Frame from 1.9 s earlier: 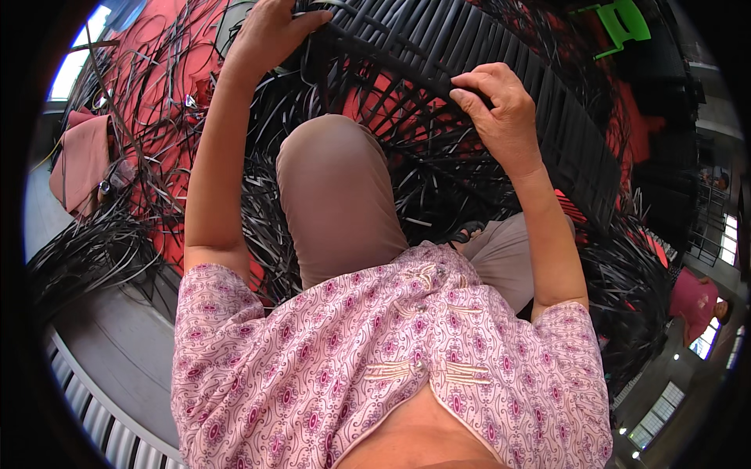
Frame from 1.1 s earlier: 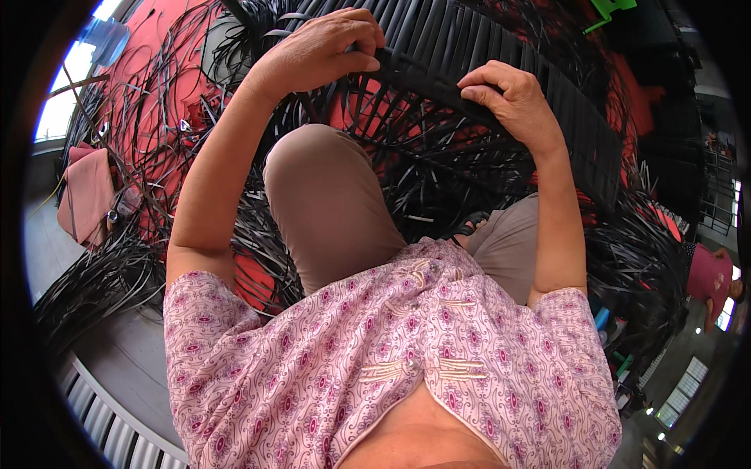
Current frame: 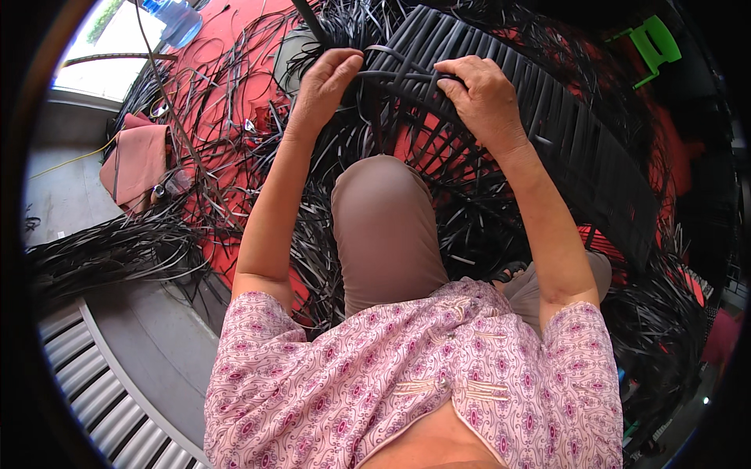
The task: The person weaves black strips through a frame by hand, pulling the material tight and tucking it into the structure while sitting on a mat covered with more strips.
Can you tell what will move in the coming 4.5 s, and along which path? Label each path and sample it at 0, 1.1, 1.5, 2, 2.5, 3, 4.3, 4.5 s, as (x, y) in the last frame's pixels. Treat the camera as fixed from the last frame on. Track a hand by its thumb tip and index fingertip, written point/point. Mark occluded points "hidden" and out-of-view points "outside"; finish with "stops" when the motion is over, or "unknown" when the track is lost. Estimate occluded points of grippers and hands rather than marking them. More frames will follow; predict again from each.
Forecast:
black woven frame: (528, 123) (543, 135) (547, 147) (543, 151) (545, 152) (539, 150) (533, 148) (530, 145)
black weaving strip: (393, 76) (398, 67) (393, 94) (386, 93) (390, 97) (372, 97) (358, 96) (368, 99)
left hand: (357, 57)/(361, 60) (376, 45)/(370, 54) (351, 66)/(346, 62) (346, 55)/(341, 59) (348, 61)/(343, 61) (337, 63)/(331, 62) (327, 58)/(320, 54) (340, 65)/(336, 63)
right hand: (443, 81)/(442, 67) (428, 89)/(436, 83) (447, 150)/(449, 125) (451, 127)/(459, 119) (455, 136)/(456, 106) (429, 127)/(442, 113) (412, 121)/(425, 118) (408, 123)/(423, 115)

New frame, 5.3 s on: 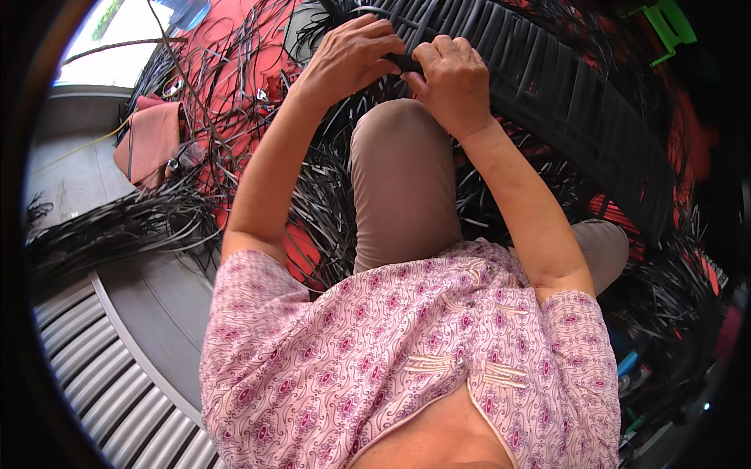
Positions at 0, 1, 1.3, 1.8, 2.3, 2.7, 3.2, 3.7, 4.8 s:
black woven frame: (540, 94) (550, 70) (563, 59) (570, 30) (576, 38) (566, 44) (556, 61) (550, 66) (535, 62)
black weaving strip: (405, 61) outside outside outside (435, 4) (429, 13) (395, 22) (387, 28) (379, 20)
left hand: (398, 69)/(400, 47) outside (390, 16)/(390, 15) (429, 9)/(424, 0) (432, 6)/(423, 6) (426, 16)/(415, 17) (367, 6)/(370, 21) (355, 10)/(356, 20) (363, 2)/(364, 13)
right hand: (412, 73)/(424, 60) (428, 38)/(435, 21) (445, 13)/outside (453, 3)/outside (451, 6)/outside (443, 14)/outside (428, 47)/(433, 25) (420, 46)/(430, 21) (394, 41)/(406, 32)

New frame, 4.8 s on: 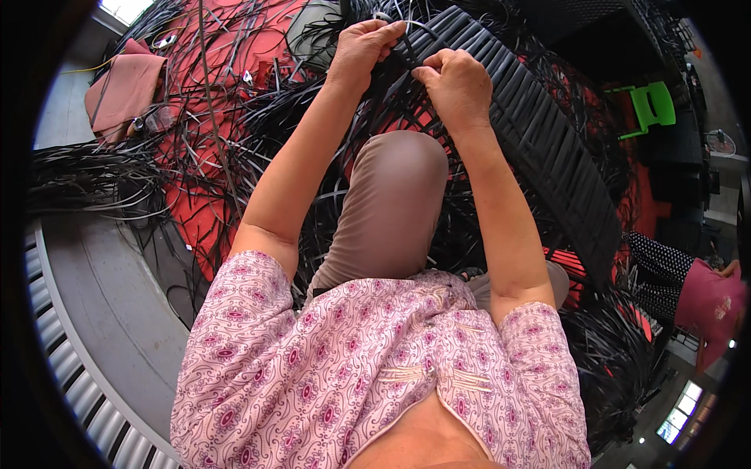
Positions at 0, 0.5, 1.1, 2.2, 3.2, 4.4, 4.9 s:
black woven frame: (534, 129) (549, 147) (549, 147) (549, 147) (549, 147) (549, 147) (541, 142)
black weaving strip: (411, 47) (438, 72) (463, 65) (480, 175) (431, 95) (425, 90) (431, 76)
left hand: (404, 25)/(399, 34) (425, 56)/(426, 76) (457, 93)/(468, 98) (477, 119)/(494, 140) (418, 89)/(425, 81) (416, 77)/(413, 79) (417, 63)/(411, 61)
right hand: (417, 71)/(430, 66) (446, 86)/(451, 81) (474, 88)/(469, 74) (510, 250)/(505, 217) (441, 106)/(451, 111) (433, 103)/(447, 107) (440, 89)/(454, 84)

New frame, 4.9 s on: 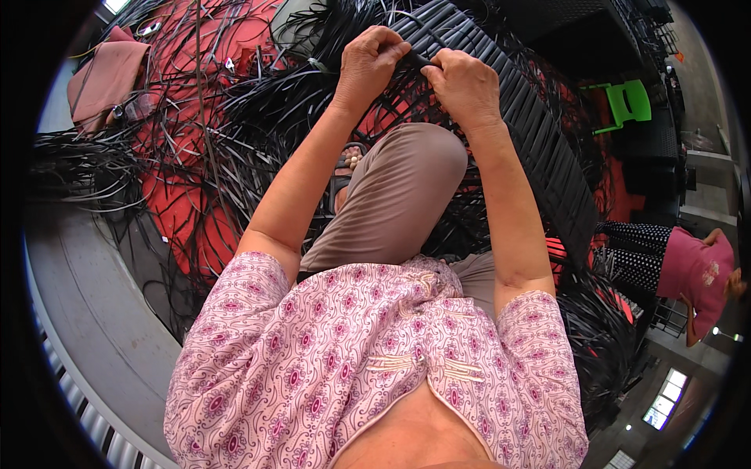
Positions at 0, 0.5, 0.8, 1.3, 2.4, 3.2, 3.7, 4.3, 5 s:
black weaving strip: (418, 57) (412, 18) (423, 9) (400, 34) (402, 32) (406, 26) (410, 24) (398, 20) (411, 23)
left hand: (405, 45)/(399, 43) outside outside (387, 49)/(376, 34) (382, 44)/(388, 24) (393, 27)/(390, 24) (397, 24)/(389, 19) (377, 23)/(375, 23) (406, 17)/(399, 8)
right hand: (426, 69)/(439, 65) (434, 39)/(445, 25) (444, 5)/(436, 8) (413, 33)/(417, 42) (412, 30)/(416, 38) (414, 28)/(417, 36) (409, 31)/(411, 40) (406, 29)/(409, 36) (407, 26)/(415, 39)

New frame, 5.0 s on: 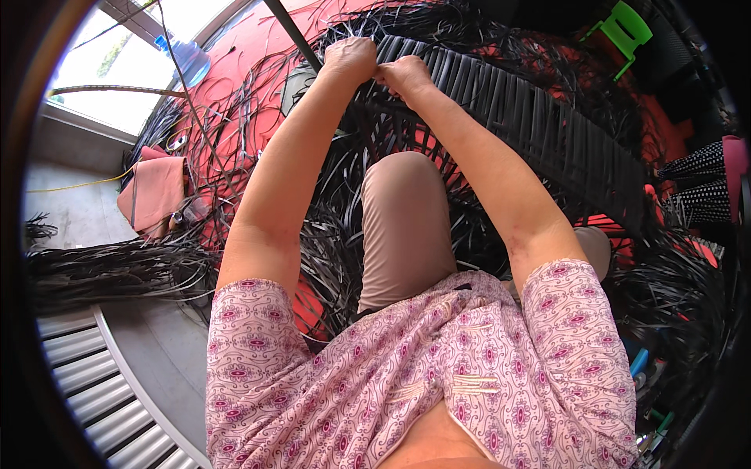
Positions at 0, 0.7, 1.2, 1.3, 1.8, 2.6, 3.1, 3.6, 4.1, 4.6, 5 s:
black woven frame: (522, 117) (522, 117) (522, 117) (522, 117) (522, 117) (522, 117) (522, 117) (499, 107) (498, 104) (507, 105) (507, 105)
black weaving strip: (378, 70) (372, 67) (366, 66) (368, 64) (329, 99) (356, 69) (342, 101) (367, 77) (379, 90) stops
black weaving strip: hidden hidden hidden hidden (380, 64) (380, 64) (380, 64) (380, 64) (396, 71) (405, 76) (411, 82)
left hand: (370, 68)/(361, 62) (365, 65)/(362, 70) (359, 73)/(366, 65) (360, 71)/(366, 67) (226, 102)/(219, 101) (349, 68)/(351, 72) (307, 117)/(304, 114) (367, 76)/(364, 78) (367, 80)/(377, 69) (373, 60)/(386, 50) (388, 71)/(395, 66)
right hand: (376, 74)/(388, 82) (376, 76)/(387, 78) (373, 73)/(381, 71) (369, 72)/(382, 69) (434, 84)/(447, 71) (404, 50)/(393, 28) (390, 116)/(407, 70) (394, 118)/(401, 90) (387, 111)/(418, 73) (439, 96)/(445, 63) (443, 97)/(449, 64)

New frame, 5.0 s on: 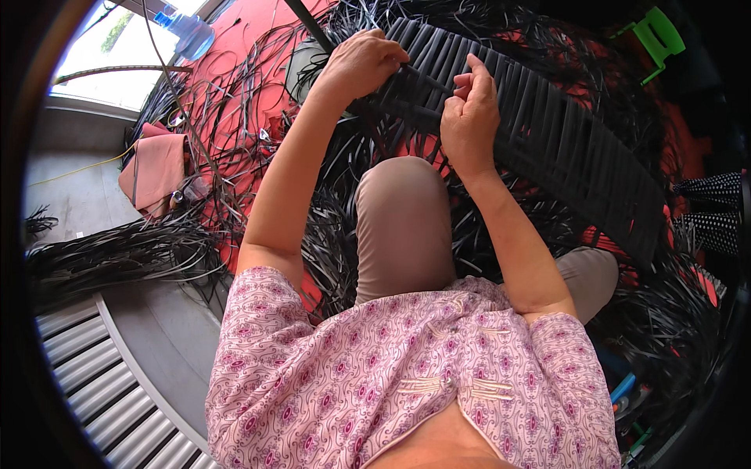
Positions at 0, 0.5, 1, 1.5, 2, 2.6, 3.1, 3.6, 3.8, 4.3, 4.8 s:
black weaving strip: (422, 77) (426, 78) (426, 74) (427, 73) (426, 72) (468, 50) (439, 66) (425, 47) (434, 40) (463, 83) (530, 79)
left hand: (396, 62)/(405, 56) (389, 56)/(403, 60) (392, 62)/(399, 54) (396, 65)/(397, 58) (415, 59)/(417, 59) (438, 77)/(456, 68) (451, 115)/(458, 105) (415, 71)/(422, 38) (404, 62)/(409, 37) (529, 142)/(535, 128) (536, 222)/(558, 215)
right hand: (460, 99)/(469, 60) (462, 95)/(472, 59) (469, 93)/(477, 60) (470, 89)/(477, 59) (470, 86)/(477, 62) (469, 31)/(457, 27) (419, 75)/(404, 64) (442, 39)/(427, 27) (452, 38)/(435, 20) (428, 55)/(422, 70) (507, 17)/(482, 21)

